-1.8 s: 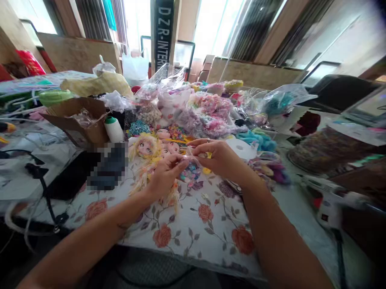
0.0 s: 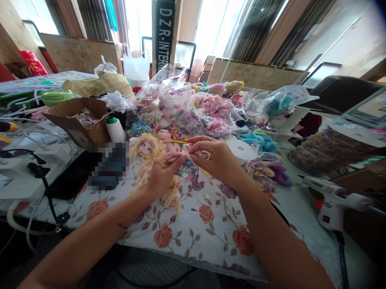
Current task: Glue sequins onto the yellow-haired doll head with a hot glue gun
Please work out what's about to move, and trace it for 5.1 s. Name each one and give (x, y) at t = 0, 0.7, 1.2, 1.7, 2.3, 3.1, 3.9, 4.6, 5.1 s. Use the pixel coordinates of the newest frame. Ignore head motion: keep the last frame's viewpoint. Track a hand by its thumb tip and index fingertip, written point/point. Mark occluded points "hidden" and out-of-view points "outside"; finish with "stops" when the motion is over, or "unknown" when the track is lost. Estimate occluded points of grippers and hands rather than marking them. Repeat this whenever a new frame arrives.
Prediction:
small clear round sequin container: (189, 156) (189, 157) (188, 156) (187, 156) (190, 154) (190, 153) (198, 159) stops
left hand: (187, 157)/(188, 158) (187, 157)/(188, 161) (186, 156)/(189, 160) (186, 157)/(190, 161) (187, 156)/(187, 159) (185, 156)/(184, 156) (191, 163)/(191, 163) (192, 163)/(192, 163) (193, 165)/(194, 163)
right hand: (190, 155)/(189, 157) (191, 154)/(188, 155) (190, 153)/(187, 155) (190, 155)/(187, 156) (191, 149)/(192, 153) (215, 194)/(212, 201) (206, 151)/(197, 156) (209, 154)/(204, 158) (204, 160)/(201, 163)

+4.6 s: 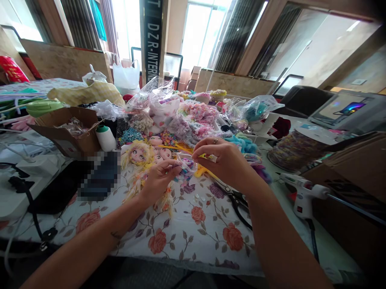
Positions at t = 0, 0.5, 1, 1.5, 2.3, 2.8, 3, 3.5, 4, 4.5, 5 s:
right hand: (195, 157)/(191, 162) (192, 163)/(189, 166) (198, 155)/(198, 161) (206, 189)/(208, 196) (189, 162)/(187, 166) (189, 164)/(187, 170) (188, 166)/(186, 170) (188, 163)/(182, 166) (188, 157)/(189, 159) (201, 176)/(200, 176) (200, 185)/(193, 186)

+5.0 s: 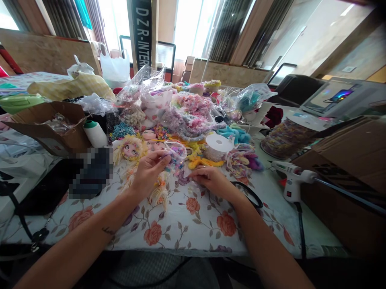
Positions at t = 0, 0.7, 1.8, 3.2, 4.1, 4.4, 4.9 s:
small clear round sequin container: (176, 152) (182, 163) (182, 163) (179, 157) stops
left hand: (172, 157)/(171, 156) (179, 166)/(180, 163) (179, 167)/(179, 163) (177, 162)/(176, 158) stops
right hand: (194, 177)/(187, 178) (192, 161)/(187, 162) (190, 157)/(186, 161) (191, 178)/(189, 182) (189, 157)/(183, 154) (184, 158)/(181, 161) (187, 151)/(184, 154)

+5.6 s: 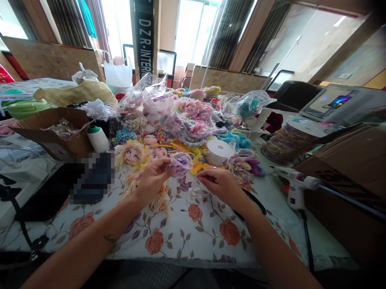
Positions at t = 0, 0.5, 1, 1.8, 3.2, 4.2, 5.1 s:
small clear round sequin container: (181, 163) (182, 167) (182, 168) (183, 166) (179, 160) (175, 147) (195, 158)
left hand: (178, 167)/(176, 164) (180, 169)/(183, 168) (181, 170)/(182, 170) (180, 169)/(181, 169) (177, 165)/(181, 159) (131, 143)/(120, 136) (187, 180)/(190, 179)
right hand: (201, 176)/(197, 180) (189, 168)/(188, 172) (186, 171)/(187, 175) (190, 155)/(192, 161) (183, 163)/(184, 157) (182, 147)/(186, 150) (207, 193)/(203, 194)

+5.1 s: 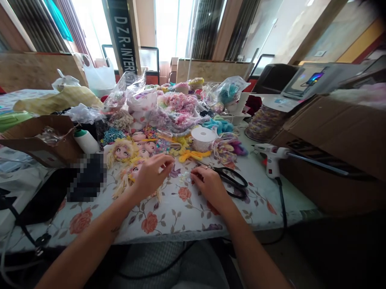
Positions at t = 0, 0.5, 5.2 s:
left hand: (172, 165)/(175, 164) (180, 180)/(182, 184) (185, 171)/(184, 172)

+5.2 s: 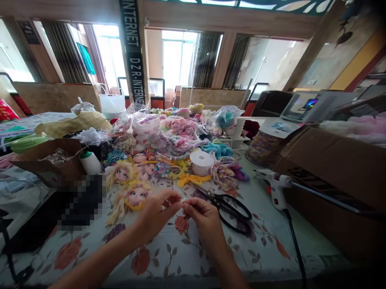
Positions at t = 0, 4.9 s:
tiny shiny sequin: (182, 203) (168, 197)
left hand: (179, 200)/(179, 200) (169, 196)/(166, 200)

